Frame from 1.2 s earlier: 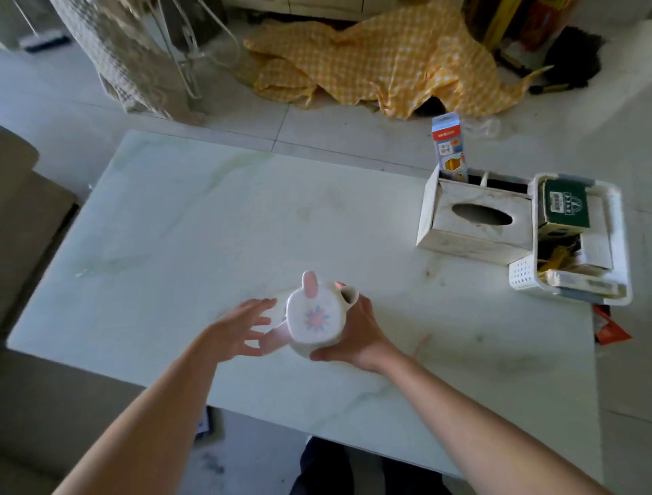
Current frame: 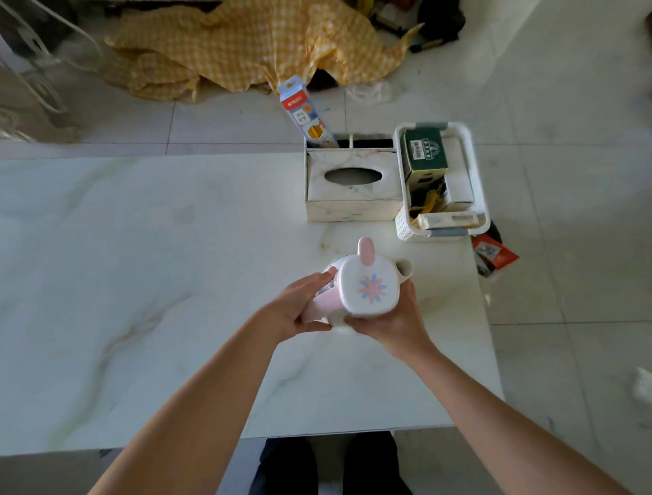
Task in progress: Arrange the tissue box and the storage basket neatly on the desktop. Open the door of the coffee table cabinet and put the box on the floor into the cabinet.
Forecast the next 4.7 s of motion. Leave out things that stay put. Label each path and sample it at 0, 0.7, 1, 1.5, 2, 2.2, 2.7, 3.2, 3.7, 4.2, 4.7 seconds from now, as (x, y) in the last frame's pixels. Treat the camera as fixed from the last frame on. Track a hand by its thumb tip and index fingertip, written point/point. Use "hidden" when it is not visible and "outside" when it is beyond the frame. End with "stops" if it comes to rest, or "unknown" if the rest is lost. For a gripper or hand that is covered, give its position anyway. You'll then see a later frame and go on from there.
white and pink kettle: (359, 291) (392, 277) (396, 276) (406, 265) (438, 253) (438, 253) hidden hidden hidden hidden hidden
cream cabinet door with wooden knob: hidden hidden hidden hidden hidden hidden hidden (41, 426) (10, 476) outside outside
left hand: (339, 273)/(340, 281) (390, 252)/(387, 260) (389, 253)/(387, 258) (355, 263)/(356, 265) (217, 327)/(223, 326) (109, 407)/(118, 407) (73, 447)/(78, 444) (102, 425)/(96, 416) (56, 474)/(70, 468) outside/(34, 494) outside
right hand: (345, 320)/(364, 274) (401, 291)/(425, 249) (403, 290)/(430, 248) (399, 286)/(440, 269) (248, 361)/(260, 344) (147, 412)/(145, 422) (104, 451)/(113, 438) (102, 428)/(99, 406) (82, 447)/(81, 451) outside (37, 493)/(24, 478)

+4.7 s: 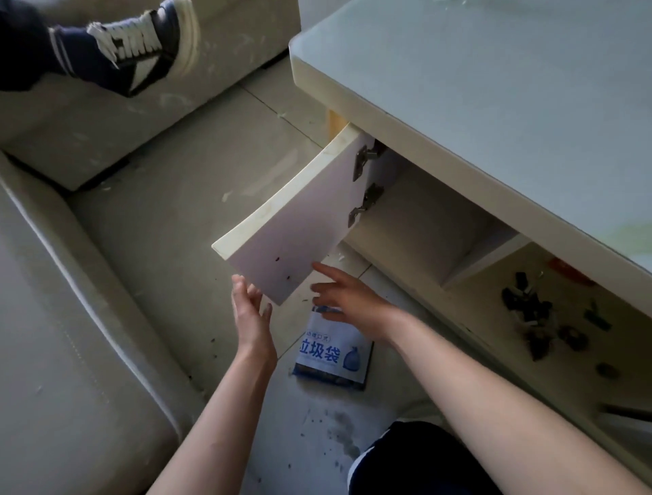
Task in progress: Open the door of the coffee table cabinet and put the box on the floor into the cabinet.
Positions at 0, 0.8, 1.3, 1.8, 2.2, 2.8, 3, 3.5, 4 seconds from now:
cream cabinet door with wooden knob: (297, 217) (294, 217) (294, 217) (294, 217) (294, 217) (305, 224) (325, 237) (411, 233) (414, 218)
blue and white garbage bag pack: (334, 349) (346, 331) (404, 264) (432, 230) (432, 230) (432, 230) (432, 230) hidden hidden
left hand: (238, 279)/(253, 274) (316, 343)/(313, 337) (373, 275)/(369, 261) (381, 261)/(366, 253) (379, 258)/(375, 247) (235, 260)/(255, 260) (270, 286)/(275, 284) (450, 286)/(431, 254) (472, 283)/(458, 237)
right hand: (319, 292)/(310, 262) (362, 348)/(359, 348) (417, 293)/(413, 287) (418, 280)/(413, 269) (400, 278)/(408, 259) (273, 305)/(289, 251) (275, 314)/(310, 266) (466, 274)/(487, 289) (480, 279)/(482, 260)

